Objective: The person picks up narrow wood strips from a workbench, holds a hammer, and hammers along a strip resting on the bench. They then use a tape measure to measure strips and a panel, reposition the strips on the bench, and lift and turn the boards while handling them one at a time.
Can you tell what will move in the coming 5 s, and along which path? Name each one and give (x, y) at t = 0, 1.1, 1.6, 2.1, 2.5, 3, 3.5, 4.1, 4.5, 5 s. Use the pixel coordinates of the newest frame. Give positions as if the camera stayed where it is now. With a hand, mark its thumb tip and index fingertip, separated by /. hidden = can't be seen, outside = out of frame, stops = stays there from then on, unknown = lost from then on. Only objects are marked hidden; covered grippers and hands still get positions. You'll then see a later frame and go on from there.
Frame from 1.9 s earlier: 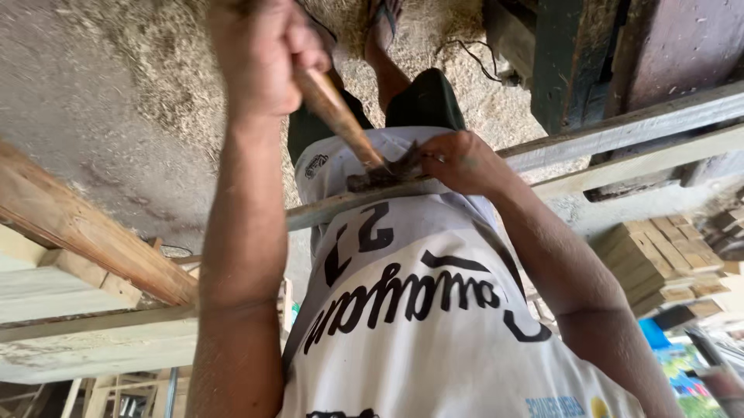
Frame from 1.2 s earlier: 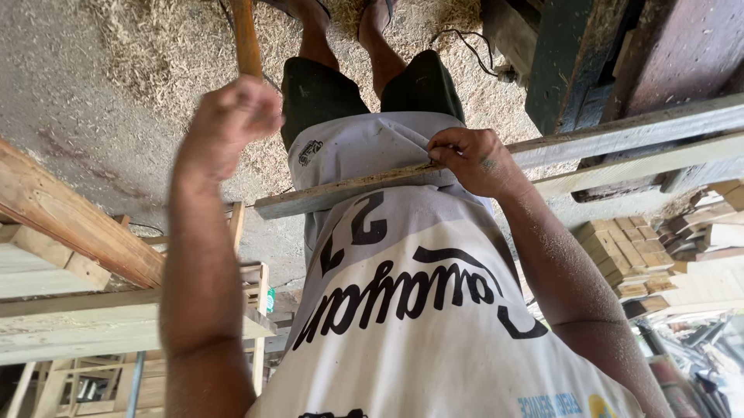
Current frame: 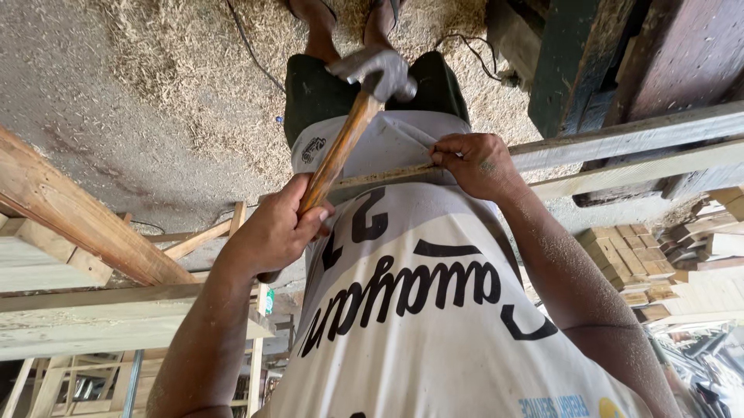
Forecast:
claw hammer with wooden handle: (342, 151) (354, 175) (349, 166) (342, 162) (342, 164) (343, 165) (344, 169) (356, 156) (350, 157) (348, 151)
left hand: (329, 209)/(326, 186) (340, 216)/(337, 185) (340, 205)/(335, 168) (335, 200)/(330, 165) (337, 201)/(328, 165) (335, 206)/(325, 167) (340, 208)/(327, 169) (344, 209)/(349, 183) stops
right hand: (435, 156)/(433, 149) (433, 160)/(436, 158) (432, 155)/(435, 161) (450, 141)/(445, 146) (434, 146)/(434, 148) (440, 144)/(439, 146) (432, 151)/(433, 153) (433, 155)/(436, 160) (441, 175)/(440, 159) (444, 178)/(440, 157)

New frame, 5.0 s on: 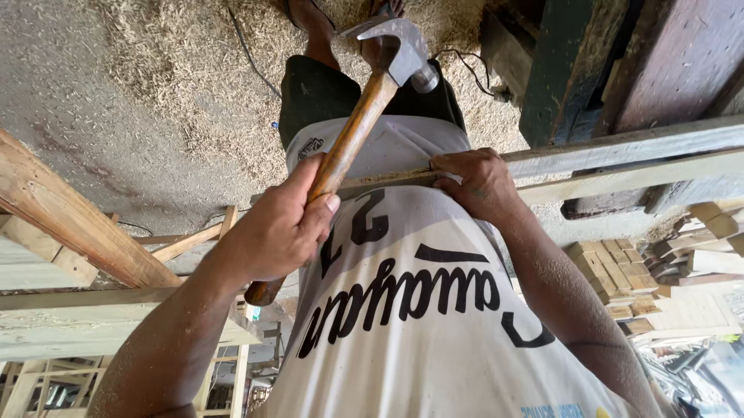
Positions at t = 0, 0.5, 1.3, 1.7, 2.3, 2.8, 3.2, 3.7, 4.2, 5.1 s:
claw hammer with wooden handle: (346, 145) (363, 199) (580, 249) (599, 224) (712, 177) stops
pale narrow wood strip: (639, 176) (639, 176) (639, 176) (699, 137) outside (709, 36) (682, 37) (680, 38) outside outside
left hand: (333, 208)/(342, 180) (350, 214)/(349, 206) (481, 201)/(498, 164) (519, 150)/(571, 107) (596, 84)/(578, 59) (525, 58)/(507, 69) (500, 59)/(477, 45) (511, 68)/(475, 38) (432, 138)/(442, 55) (408, 88)/outside
right hand: (436, 182)/(434, 161) (435, 179)/(433, 165) (618, 173)/(620, 138) (616, 176)/(654, 182) outside outside (720, 19)/outside (705, 32)/outside (655, 99)/outside (679, 34)/outside

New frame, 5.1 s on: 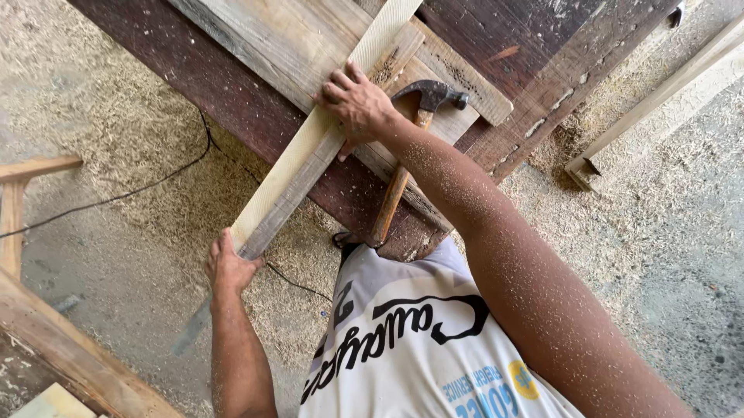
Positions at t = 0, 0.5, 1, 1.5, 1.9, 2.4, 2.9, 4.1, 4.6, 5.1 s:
claw hammer with wooden handle: (406, 163) (406, 163) (406, 163) (420, 170) (380, 232) (171, 373) (80, 375) (243, 264) (118, 291) (183, 267)
pale narrow wood strip: (329, 114) (327, 113) (357, 130) (361, 135) (357, 140) (311, 203) (320, 196) (314, 201) stops
left hand: (265, 264)/(218, 228) (265, 263)/(217, 228) (293, 277)/(251, 240) (418, 193)/(411, 173) (393, 243)/(385, 237) (243, 388)/(228, 380) (133, 392)/(129, 383) (267, 188)/(280, 189) (178, 270)/(205, 263) (221, 210)/(232, 220)
right hand: (342, 160)/(315, 97) (342, 161)/(314, 97) (372, 178)/(344, 112) (380, 109)/(386, 84) (387, 108)/(378, 87) (310, 234)/(301, 217) (328, 239)/(328, 231) (322, 293)/(318, 265) (311, 280)/(311, 280) (300, 267)/(303, 270)

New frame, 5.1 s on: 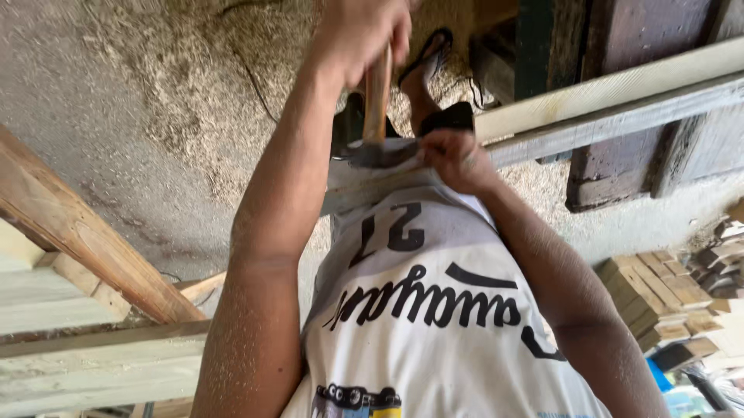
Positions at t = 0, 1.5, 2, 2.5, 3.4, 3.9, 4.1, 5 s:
claw hammer with wooden handle: (378, 87) (341, 162) (350, 173) (351, 175) (357, 172) (358, 185) (348, 160) (326, 136)
left hand: outside/(411, 23) (330, 216)/(333, 187) (336, 217)/(336, 195) (338, 220)/(340, 205) (342, 216)/(341, 201) (342, 222)/(342, 211) (328, 209)/(335, 190) (319, 193)/(328, 172)
right hand: (425, 143)/(422, 148) (432, 157)/(433, 158) (432, 152)/(430, 149) (429, 152)/(429, 157) (430, 151)/(428, 153) (430, 155)/(426, 158) (427, 158)/(427, 161) (433, 162)/(431, 170)

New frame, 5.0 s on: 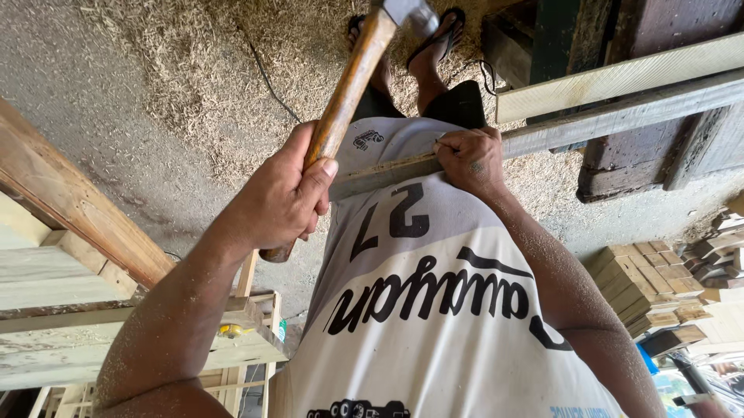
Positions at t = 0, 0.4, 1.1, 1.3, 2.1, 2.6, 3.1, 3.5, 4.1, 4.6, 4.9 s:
claw hammer with wooden handle: (339, 114) (352, 137) (344, 109) (295, 168) (371, 84) (345, 112) (309, 82) (303, 61) (305, 51) (325, 96) (344, 102)
pale narrow wood strip: (622, 79) (622, 79) (622, 79) (679, 63) (668, 57) outside outside outside outside (728, 2) outside
left hand: (332, 173)/(340, 152) (336, 182)/(342, 170) (334, 196)/(328, 149) (357, 193)/(353, 187) (392, 83)/(385, 73) (366, 94)/(366, 83) (331, 58)/(320, 51) (324, 41)/(318, 27) (326, 33)/(315, 17) (341, 78)/(336, 72) (361, 88)/(360, 78)
right hand: (444, 145)/(442, 153) (448, 143)/(449, 159) (633, 41)/(660, 16) (628, 52)/(645, 34) (529, 41)/(554, 21) (666, 22)/outside outside outside outside outside (635, 21)/outside

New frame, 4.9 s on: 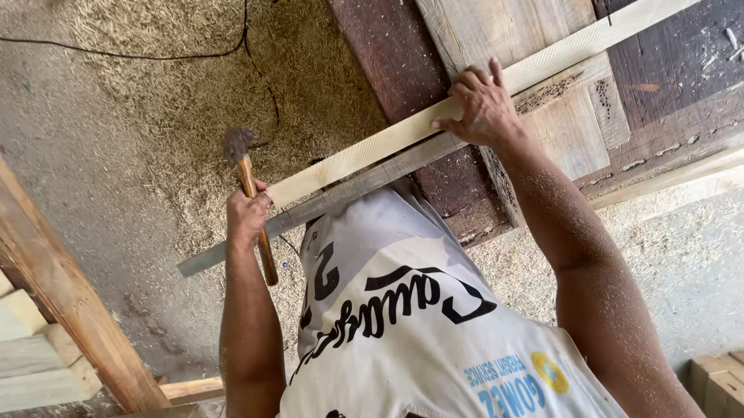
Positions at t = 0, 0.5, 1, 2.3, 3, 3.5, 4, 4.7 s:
claw hammer with wooden handle: (255, 207) (275, 252) (59, 320) (221, 180) (246, 250) (243, 244) (239, 235) (242, 242)
pale narrow wood strip: (471, 102) (496, 170) (457, 192) stops
left hand: (266, 196)/(266, 190) (284, 239)/(284, 228) (127, 299)/(106, 285) (235, 197)/(245, 201) (244, 268)/(249, 239) (233, 255)/(249, 230) (227, 248)/(242, 227) (234, 248)/(249, 227)
right hand: (435, 121)/(454, 85) (511, 155)/(537, 139) (352, 204)/(353, 195) (304, 196)/(303, 198) (331, 231)/(333, 231) (333, 235)/(339, 236) (336, 238)/(340, 239) (337, 248)/(335, 242)

